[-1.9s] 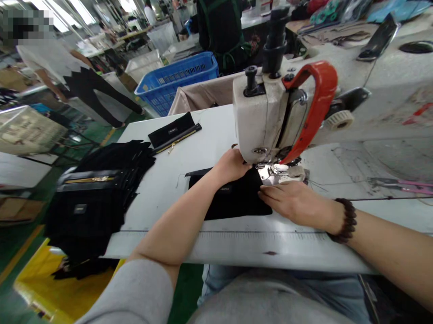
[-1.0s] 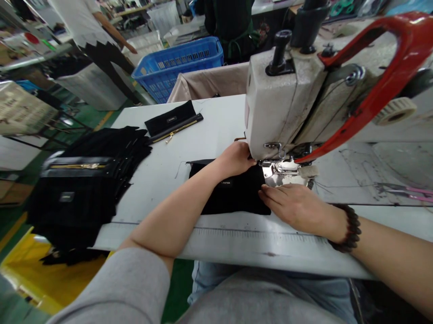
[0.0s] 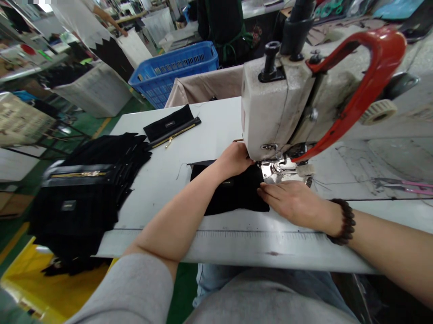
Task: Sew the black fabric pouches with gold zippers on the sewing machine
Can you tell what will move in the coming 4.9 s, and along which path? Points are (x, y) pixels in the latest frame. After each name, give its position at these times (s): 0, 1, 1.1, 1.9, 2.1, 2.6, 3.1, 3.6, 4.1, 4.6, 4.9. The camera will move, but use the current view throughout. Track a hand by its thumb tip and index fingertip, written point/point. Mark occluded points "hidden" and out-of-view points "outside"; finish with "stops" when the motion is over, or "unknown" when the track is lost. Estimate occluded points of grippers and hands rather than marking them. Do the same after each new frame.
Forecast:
black fabric pouch with gold zipper: (231, 188) (223, 173) stops
right hand: (270, 197)/(261, 196) (310, 198)/(296, 191) (302, 191)/(299, 190) (269, 200)/(267, 199) (269, 201)/(272, 203) (282, 210)/(279, 210) (277, 207)/(268, 204) (281, 210)/(278, 210) (276, 199)/(273, 197) (275, 208)/(279, 210) (276, 207)/(273, 203)

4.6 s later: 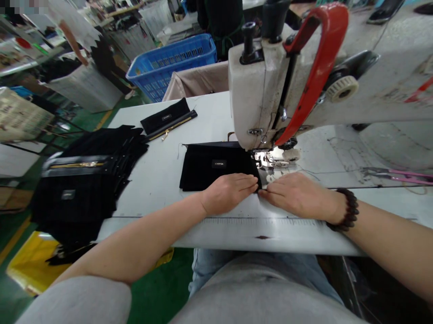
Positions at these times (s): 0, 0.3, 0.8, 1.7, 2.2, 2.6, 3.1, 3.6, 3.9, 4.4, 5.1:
black fabric pouch with gold zipper: (219, 167) (219, 165) (220, 164) (221, 165) (219, 165) (219, 153) (217, 144) (216, 145) (216, 140) (234, 208) (231, 199)
left hand: (252, 193)/(258, 189) (250, 187)/(258, 185) (252, 177)/(259, 176) (252, 184)/(258, 185) (250, 189)/(257, 184) (247, 178)/(253, 172) (246, 165)/(250, 162) (247, 162)/(249, 162) (236, 160)/(242, 154) (241, 191)/(250, 173) (238, 238)/(239, 225)
right hand: (265, 196)/(269, 198) (266, 194)/(264, 192) (263, 195)/(258, 185) (267, 200)/(263, 192) (264, 200)/(261, 190) (259, 188)/(258, 178) (258, 183)/(255, 172) (259, 183)/(255, 171) (260, 183)/(255, 171) (262, 181)/(254, 170) (269, 250)/(258, 236)

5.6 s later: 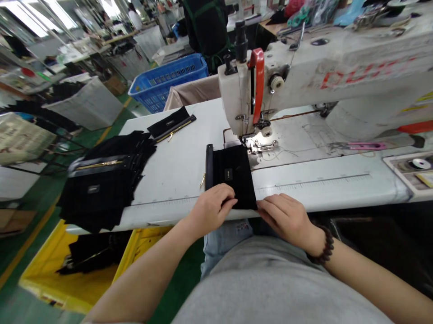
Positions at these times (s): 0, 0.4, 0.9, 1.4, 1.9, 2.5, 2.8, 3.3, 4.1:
black fabric pouch with gold zipper: (230, 176) (231, 178) (231, 179) (231, 176) (228, 160) (226, 145) (224, 137) (221, 131) (213, 166)
left hand: (236, 200)/(235, 203) (237, 206)/(249, 200) (249, 210)/(250, 204) (249, 213)/(254, 202) (240, 191)/(248, 185) (237, 169)/(244, 164) (236, 160)/(242, 155) (235, 153)/(240, 149) (243, 172)/(241, 161)
right hand: (261, 210)/(255, 205) (261, 214)/(256, 213) (262, 211)/(265, 219) (266, 212)/(258, 210) (260, 191)/(251, 187) (256, 166)/(250, 168) (252, 162)/(248, 161) (250, 164)/(246, 157) (256, 162)/(245, 155)

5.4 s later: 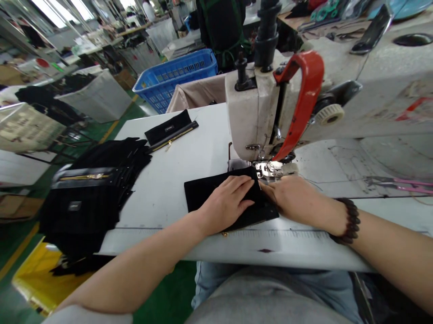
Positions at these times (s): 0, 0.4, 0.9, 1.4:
black fabric pouch with gold zipper: (230, 201) (228, 199) (228, 197) (224, 194)
right hand: (270, 194)/(260, 188) (273, 194)/(260, 189) (274, 193)/(261, 188) (276, 217)/(273, 221)

